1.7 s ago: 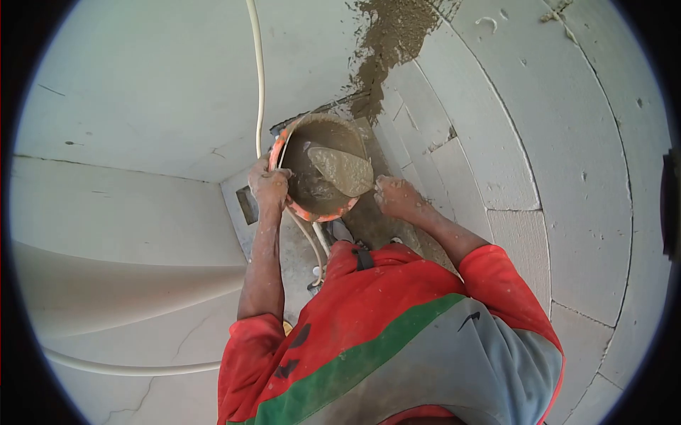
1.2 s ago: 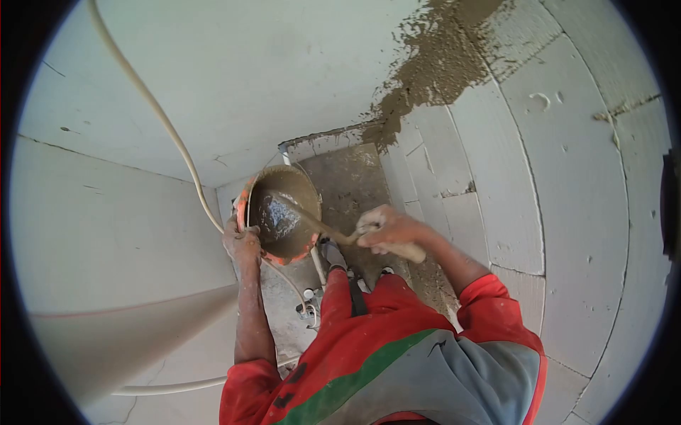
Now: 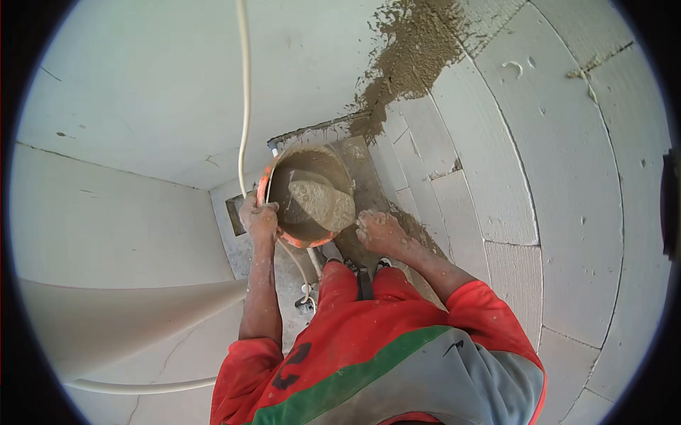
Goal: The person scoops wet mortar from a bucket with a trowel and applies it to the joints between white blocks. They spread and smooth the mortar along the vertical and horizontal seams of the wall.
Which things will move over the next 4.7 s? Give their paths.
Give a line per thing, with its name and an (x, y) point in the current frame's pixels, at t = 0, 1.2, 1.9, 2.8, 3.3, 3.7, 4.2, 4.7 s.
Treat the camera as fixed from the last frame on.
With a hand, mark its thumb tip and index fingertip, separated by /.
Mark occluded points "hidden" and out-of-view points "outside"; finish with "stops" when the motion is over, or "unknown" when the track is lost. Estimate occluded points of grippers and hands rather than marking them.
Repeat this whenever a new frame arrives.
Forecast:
orange mortar bucket: (306, 197) (289, 193) (250, 208) (309, 187) (273, 199) (241, 214) (274, 197) (315, 173)
wooden-handled trowel: (330, 207) (313, 204) (393, 177) (333, 199) (299, 214) (389, 121) (352, 201) (360, 183)
left hand: (273, 205)/(265, 190) (269, 203)/(259, 188) (225, 223)/(216, 209) (278, 195)/(266, 176) (242, 212)/(227, 197) (224, 235)/(211, 222) (249, 213)/(240, 202) (299, 182)/(292, 176)
right hand: (359, 233)/(364, 221) (344, 220)/(346, 210) (384, 172)/(389, 176) (363, 216)/(365, 207) (339, 231)/(340, 215) (392, 147)/(398, 147) (362, 219)/(370, 214) (360, 196)/(366, 192)

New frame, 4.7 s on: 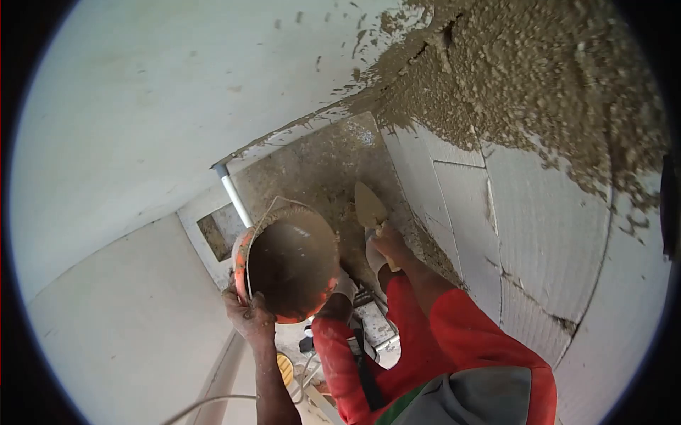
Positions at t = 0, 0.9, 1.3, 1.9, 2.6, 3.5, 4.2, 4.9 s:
orange mortar bucket: (286, 263) (321, 180) (320, 178) (316, 181) stops
wooden-handled trowel: (371, 210) (371, 141) (337, 185) (347, 157) (359, 148) (371, 144) (334, 183) (368, 152)
left hand: (257, 296)/(243, 282) (302, 183)/(291, 190) (300, 175)/(289, 184) (290, 178)/(288, 188) (285, 180)/(278, 175) (287, 179)/(283, 184) (291, 176)/(287, 178) (286, 177)/(281, 174)
right hand: (372, 237)/(382, 224) (370, 162)/(381, 158) (359, 196)/(363, 183) (356, 165)/(357, 169) (373, 157)/(366, 162) (373, 161)/(380, 163) (359, 196)/(359, 188) (375, 164)/(373, 168)

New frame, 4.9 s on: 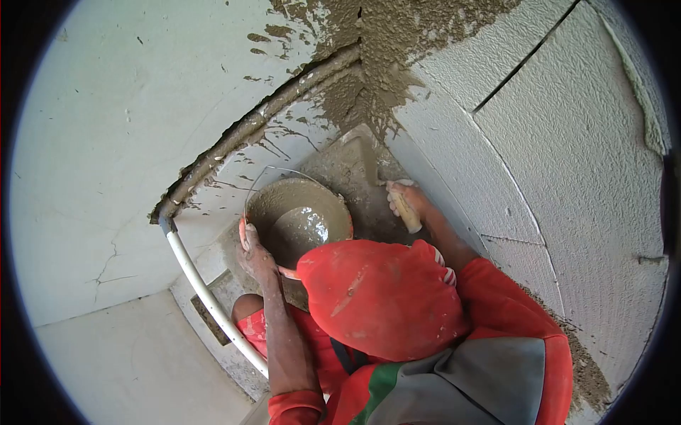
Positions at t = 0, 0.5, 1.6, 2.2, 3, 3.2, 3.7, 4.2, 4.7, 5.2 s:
wooden-handled trowel: (372, 171) (354, 172) (365, 187) (375, 161) (327, 208) (356, 179) (358, 176) (360, 167) (357, 195) (382, 171)
left hand: (249, 224)/(248, 222) (247, 226)/(256, 235) (246, 225)/(247, 224) (256, 225)/(252, 227) (252, 224)/(250, 224) (251, 220)/(252, 223) (251, 220)/(255, 231) stops
right hand: (387, 185)/(386, 193) (372, 182)/(374, 191) (378, 216)/(387, 203) (379, 188)/(390, 181) (368, 242)/(364, 230) (371, 205)/(374, 205) (376, 188)/(376, 191) (371, 187)/(374, 192) (374, 217)/(378, 215) (390, 199)/(395, 194)

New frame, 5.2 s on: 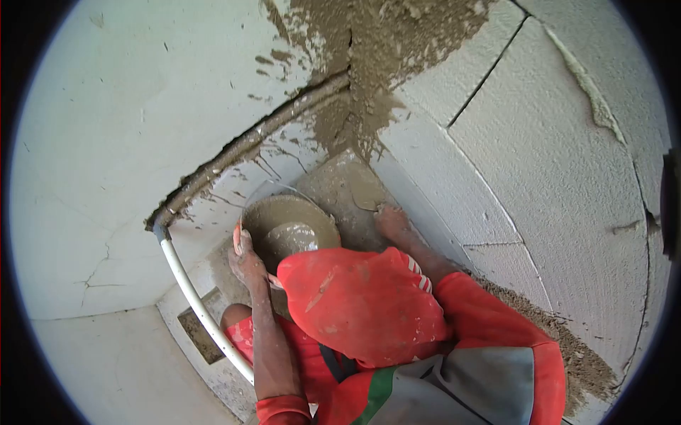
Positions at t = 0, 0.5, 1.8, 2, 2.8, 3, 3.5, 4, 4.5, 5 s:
orange mortar bucket: (286, 238) (285, 240) (284, 244) (285, 243) (280, 242) (279, 244) (286, 240) (277, 258) (104, 365) hidden
wooden-handled trowel: (367, 192) (361, 175) (360, 202) (351, 230) (368, 197) (363, 190) (347, 196) (324, 231) (321, 350) hidden
left hand: (246, 231)/(248, 243) (245, 234)/(246, 248) (243, 231)/(242, 242) (245, 232)/(243, 242) (247, 226)/(245, 241) (247, 227)/(245, 241) (257, 223)/(247, 236) (255, 277)/(234, 254) outside/(75, 294) unknown
right hand: (375, 218)/(380, 214) (362, 210)/(376, 200) (369, 229)/(371, 228) (363, 231)/(357, 237) (374, 221)/(384, 216) (366, 214)/(379, 207) (372, 230)/(371, 217) (367, 239)/(359, 229) (437, 363)/(413, 331) unknown

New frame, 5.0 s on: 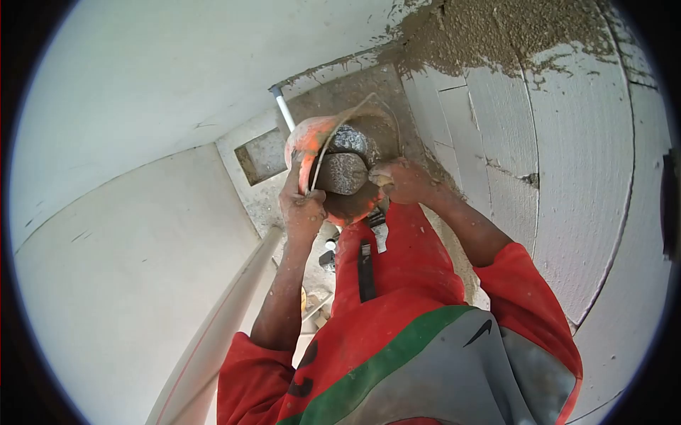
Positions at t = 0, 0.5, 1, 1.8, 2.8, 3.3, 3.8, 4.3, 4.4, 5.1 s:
orange mortar bucket: (337, 166) (307, 170) (241, 195) (257, 207) (247, 218) (275, 197) (281, 178) (225, 212) (223, 218) (273, 199)
wooden-handled trowel: (347, 173) (340, 179) (337, 143) (440, 43) (418, 72) (308, 174) (332, 168) (446, 36) (450, 68) (377, 120)
left hand: (317, 198)/(310, 163) (275, 216)/(260, 187) (230, 242)/(222, 226) (240, 245)/(231, 227) (230, 255)/(222, 239) (255, 232)/(246, 210) (256, 219)/(245, 197) (217, 256)/(201, 235) (215, 260)/(203, 239) (256, 230)/(241, 223)
right hand: (385, 184)/(373, 170) (392, 201)/(390, 184) (394, 164)/(398, 162) (445, 67)/(455, 74) (434, 130)/(445, 127) (352, 197)/(349, 184) (378, 202)/(380, 184) (454, 95)/(465, 96) (475, 117)/(486, 114) (379, 137)/(384, 136)

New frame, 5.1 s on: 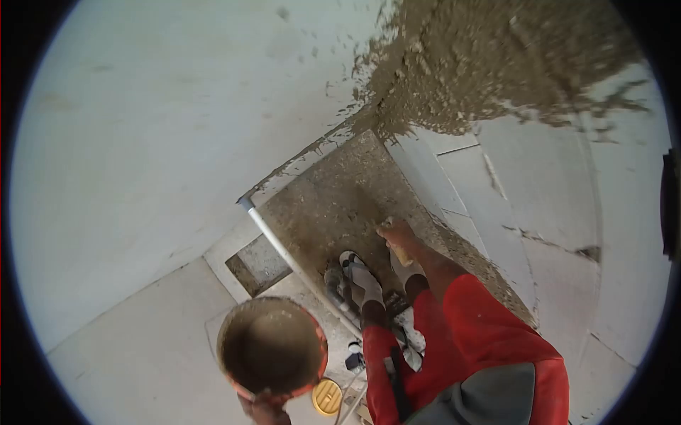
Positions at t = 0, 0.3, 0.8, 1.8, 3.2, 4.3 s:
orange mortar bucket: (272, 348) (293, 324) (336, 293) (354, 270) (334, 304) (519, 383)
wooden-handled trowel: (371, 209) (363, 163) (371, 159) (372, 152) (393, 264) (514, 353)
left hand: (263, 390)/(244, 379) (290, 350)/(274, 352) (315, 326)/(301, 326) (342, 290)/(326, 297) (308, 342)/(287, 316) outside/(470, 404)
right hand: (379, 230)/(385, 226) (366, 182)/(371, 182) (379, 172)/(379, 176) (371, 170)/(382, 172) (451, 295)/(450, 276) (528, 367)/(535, 345)

